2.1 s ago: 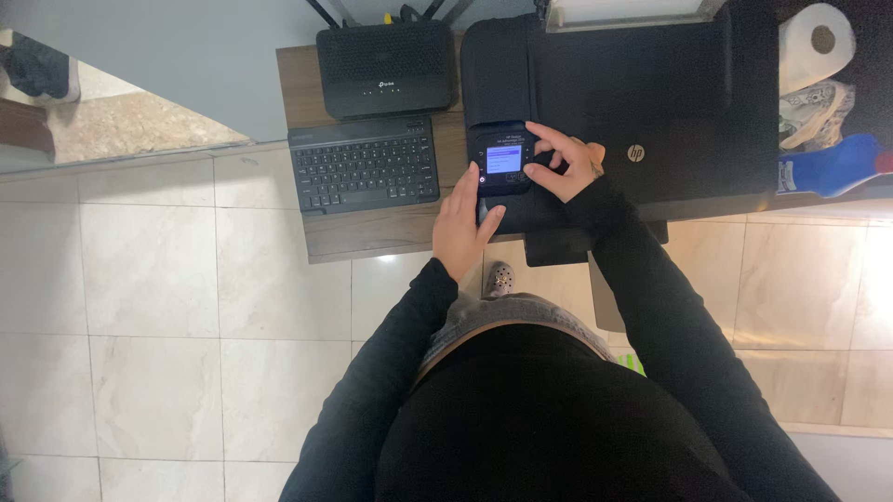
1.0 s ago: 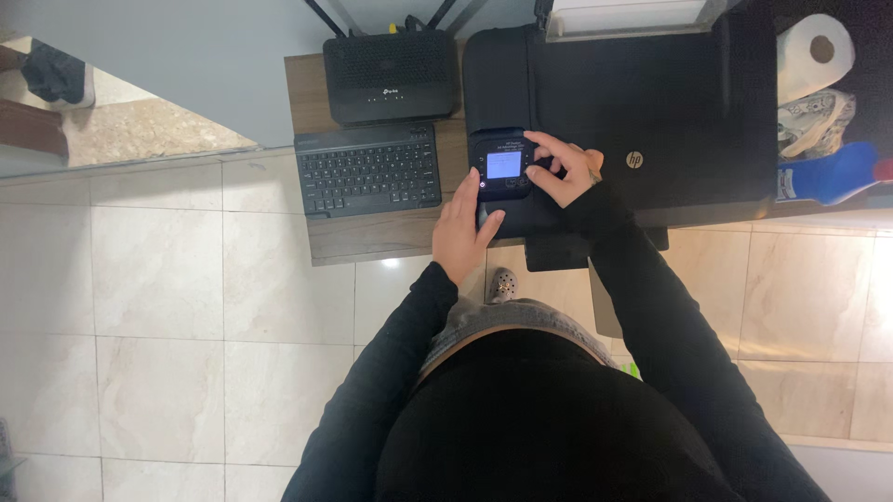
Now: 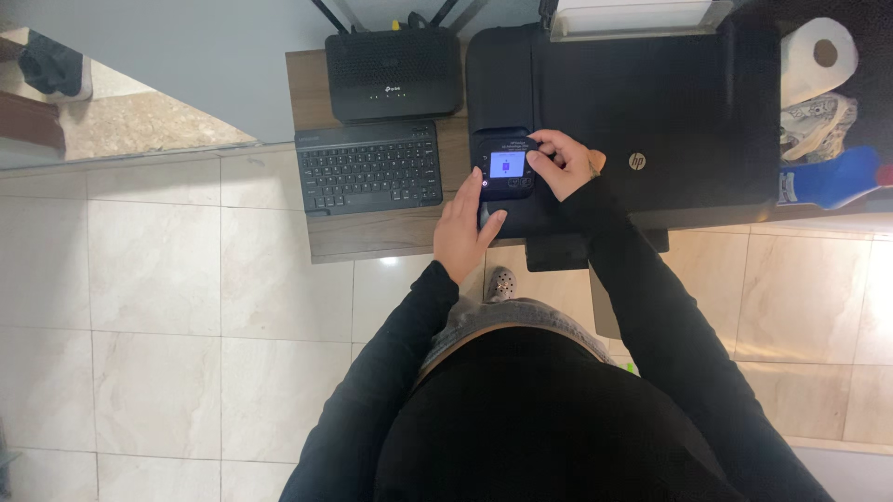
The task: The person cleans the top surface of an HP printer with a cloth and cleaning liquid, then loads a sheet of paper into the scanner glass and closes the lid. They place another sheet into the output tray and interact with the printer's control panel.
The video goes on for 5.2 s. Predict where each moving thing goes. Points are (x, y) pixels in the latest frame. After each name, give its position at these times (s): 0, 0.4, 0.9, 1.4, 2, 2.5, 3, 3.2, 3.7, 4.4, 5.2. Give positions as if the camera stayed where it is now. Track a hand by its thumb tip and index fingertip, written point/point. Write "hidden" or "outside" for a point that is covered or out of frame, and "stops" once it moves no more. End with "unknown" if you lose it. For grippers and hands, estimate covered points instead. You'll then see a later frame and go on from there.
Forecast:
left hand: (500, 216)/(474, 171) (500, 216)/(474, 171) (500, 216)/(473, 172) (498, 216)/(472, 172) (498, 214)/(472, 171) (501, 215)/(473, 169) (501, 214)/(474, 168) (498, 216)/(473, 170) (513, 228)/(521, 191) (559, 297)/(569, 288) (574, 316)/(579, 293)
right hand: (531, 156)/(528, 140) (531, 157)/(528, 141) (525, 174)/(526, 142) (526, 175)/(530, 138) (526, 175)/(530, 137) (528, 182)/(534, 150) (542, 190)/(545, 167) (546, 192)/(546, 172) (563, 225)/(568, 204) (618, 335)/(626, 320) (632, 333)/(635, 309)

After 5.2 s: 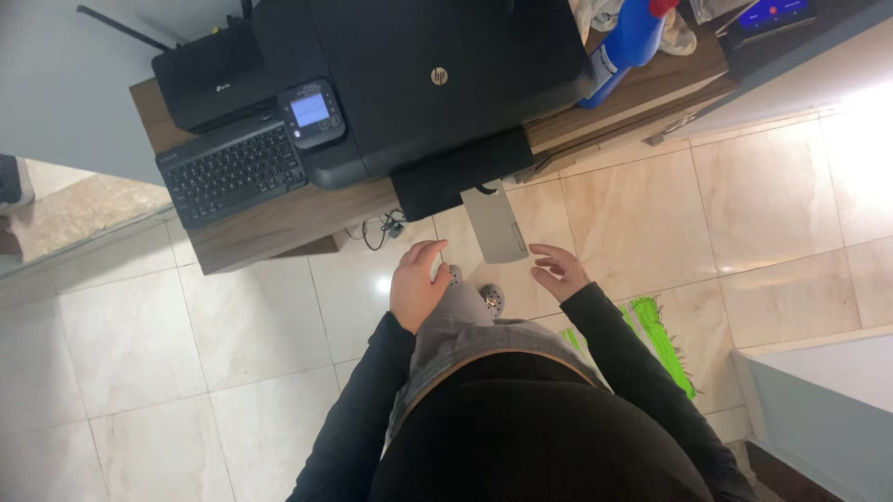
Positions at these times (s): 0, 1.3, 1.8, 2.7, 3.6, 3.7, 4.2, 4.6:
white patterned bandana cloth: (608, 17) (608, 17) (608, 17) (643, 13) (753, 69) (747, 77) (806, 78) (748, 91)
left hand: (444, 266)/(443, 242) (365, 169)/(324, 133) (363, 166)/(326, 135) (432, 251)/(399, 231) (427, 231)/(404, 205) (430, 221)/(408, 193) (438, 215)/(420, 186) (448, 217)/(433, 189)
right hand: (533, 270)/(532, 246) (472, 208)/(462, 149) (539, 186)/(541, 148) (647, 24)/(641, 17) (795, 96)/(808, 79) (797, 96)/(806, 83) (870, 105)/(858, 87) (825, 91)/(810, 85)

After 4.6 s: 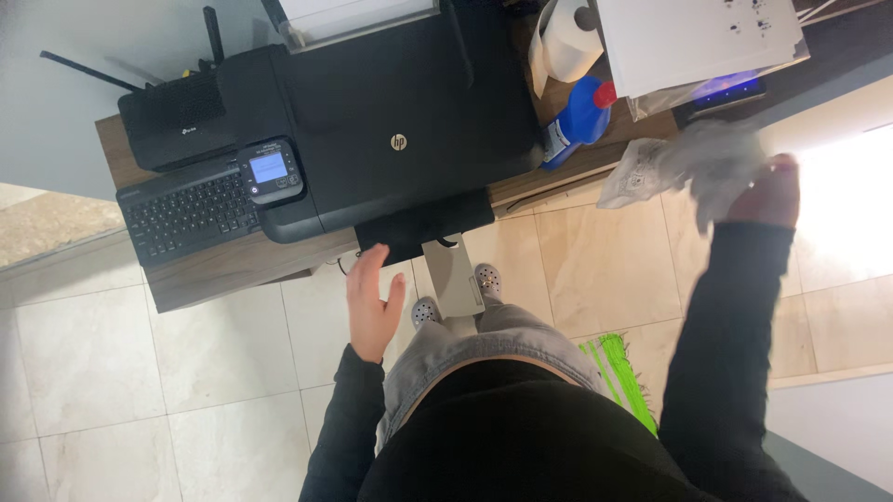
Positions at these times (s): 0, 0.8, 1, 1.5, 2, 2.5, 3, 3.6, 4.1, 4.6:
white patterned bandana cloth: (694, 165) (599, 299) (593, 287) (517, 309) (494, 337) (507, 315) (523, 296) (534, 317) (444, 316) (397, 323)
blue cleaner bottle with red cap: (580, 119) (580, 119) (580, 119) (580, 119) (580, 119) (580, 119) (580, 119) (580, 119) (607, 109) (594, 176)
left hand: (398, 277)/(384, 250) (550, 282)/(563, 264) (518, 261)/(528, 245) (504, 296)/(503, 311) (464, 274)/(474, 279) (486, 318)/(483, 268) (490, 281)/(499, 268) (523, 317)/(520, 296) (428, 318)/(425, 303) (389, 325)/(385, 309)
right hand: (777, 160)/(763, 152) (630, 296)/(631, 264) (653, 290)/(652, 269) (643, 268)/(644, 261) (521, 340)/(515, 317) (534, 295)/(505, 291) (532, 305)/(507, 278) (524, 288)/(504, 284) (581, 127)/(627, 95) (574, 182)/(609, 151)

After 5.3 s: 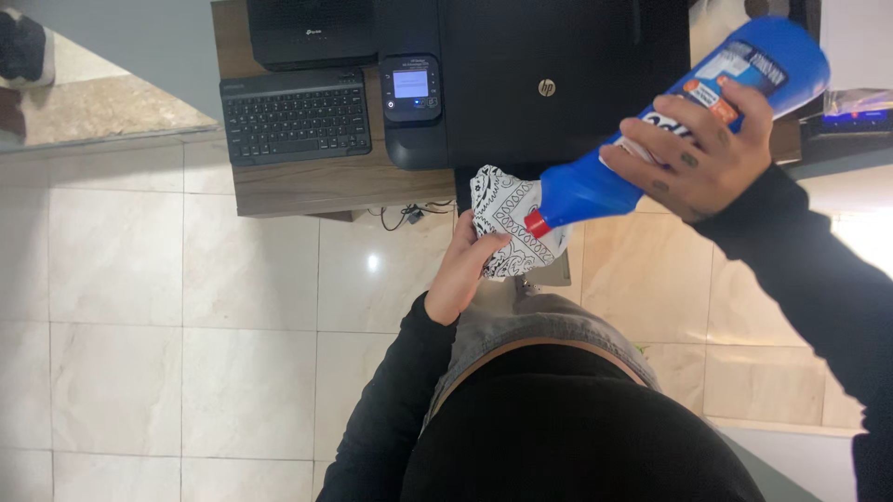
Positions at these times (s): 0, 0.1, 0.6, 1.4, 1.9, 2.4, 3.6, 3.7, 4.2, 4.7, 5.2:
white patterned bandana cloth: (513, 223) (513, 223) (502, 219) (493, 220) (491, 196) (519, 211) (565, 225) (565, 224) (548, 228) (588, 228) (653, 109)
blue cleaner bottle with red cap: (691, 123) (694, 112) (681, 88) (697, 105) (687, 38) (783, 46) (745, 171) (743, 163) (746, 117) (748, 108) (748, 108)
left hand: (500, 235)/(499, 212) (498, 237)/(496, 210) (481, 235)/(476, 208) (476, 235)/(471, 209) (473, 213)/(469, 193) (499, 225)/(494, 201) (543, 236)/(541, 213) (542, 237)/(540, 213) (526, 245)/(520, 221) (562, 243)/(554, 218) (542, 258)/(521, 235)
right hand: (633, 159)/(622, 150) (624, 163)/(615, 135) (648, 105)/(622, 85) (636, 145)/(609, 130) (674, 111)/(676, 76) (722, 89)/(730, 59) (711, 188)/(743, 162) (710, 181)/(743, 157) (716, 134)/(756, 114) (662, 192)/(665, 185) (642, 140)/(654, 104)

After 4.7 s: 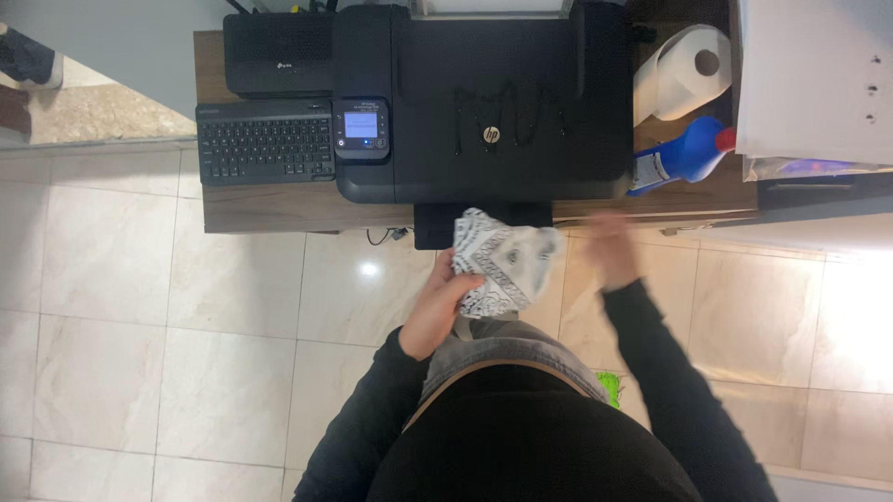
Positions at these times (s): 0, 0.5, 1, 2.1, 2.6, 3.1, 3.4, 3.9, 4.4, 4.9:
white patterned bandana cloth: (505, 262) (583, 148) (506, 104) (392, 163) (562, 188) (406, 120) (404, 58) (567, 54) (416, 106) (545, 120)
left hand: (475, 276)/(476, 250) (460, 288)/(446, 263) (395, 275)/(393, 258) (334, 205)/(338, 196) (399, 220)/(393, 187) (402, 230)/(396, 184) (401, 227)/(393, 179) (407, 235)/(396, 186) stops
right hand: (607, 226)/(610, 220) (571, 178)/(585, 143) (486, 120)/(523, 84) (404, 200)/(398, 160) (546, 212)/(563, 180) (404, 134)/(407, 93) (400, 74)/(411, 33) (562, 66)/(582, 36) (442, 119)/(451, 82) (530, 151)/(551, 119)

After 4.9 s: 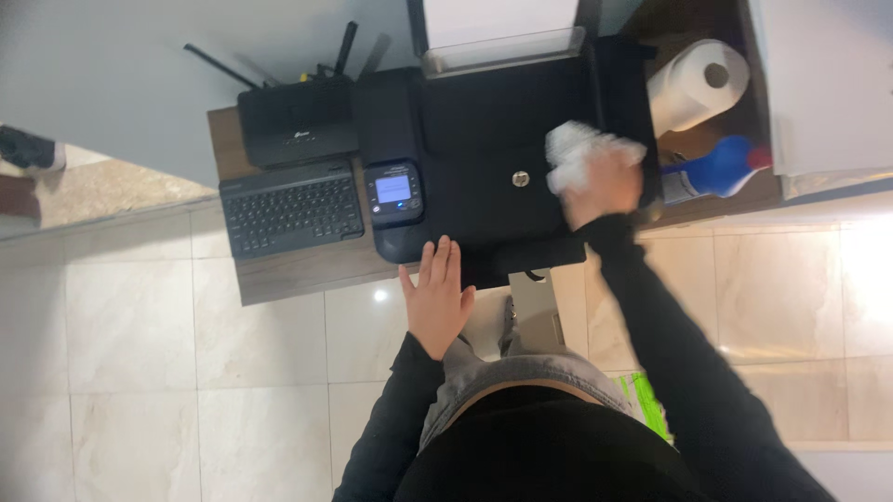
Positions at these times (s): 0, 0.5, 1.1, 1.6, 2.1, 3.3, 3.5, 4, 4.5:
white patterned bandana cloth: (580, 153) (615, 217) (595, 56) (627, 165) (446, 226) (440, 168) (407, 131) (368, 118) (362, 77)
left hand: (468, 288)/(451, 243) (484, 275)/(476, 231) (492, 270)/(483, 229) (487, 270)/(481, 229) (431, 309)/(424, 291) (432, 262)/(414, 227) (432, 263)/(414, 228) (406, 208)/(354, 187) (403, 212)/(354, 189)
right hand: (569, 184)/(587, 152) (594, 240)/(612, 209) (591, 57)/(607, 32) (625, 179)/(647, 149) (460, 260)/(448, 217) (441, 185)/(438, 144) (416, 147)/(409, 109) (389, 141)/(371, 109) (366, 86)/(362, 54)

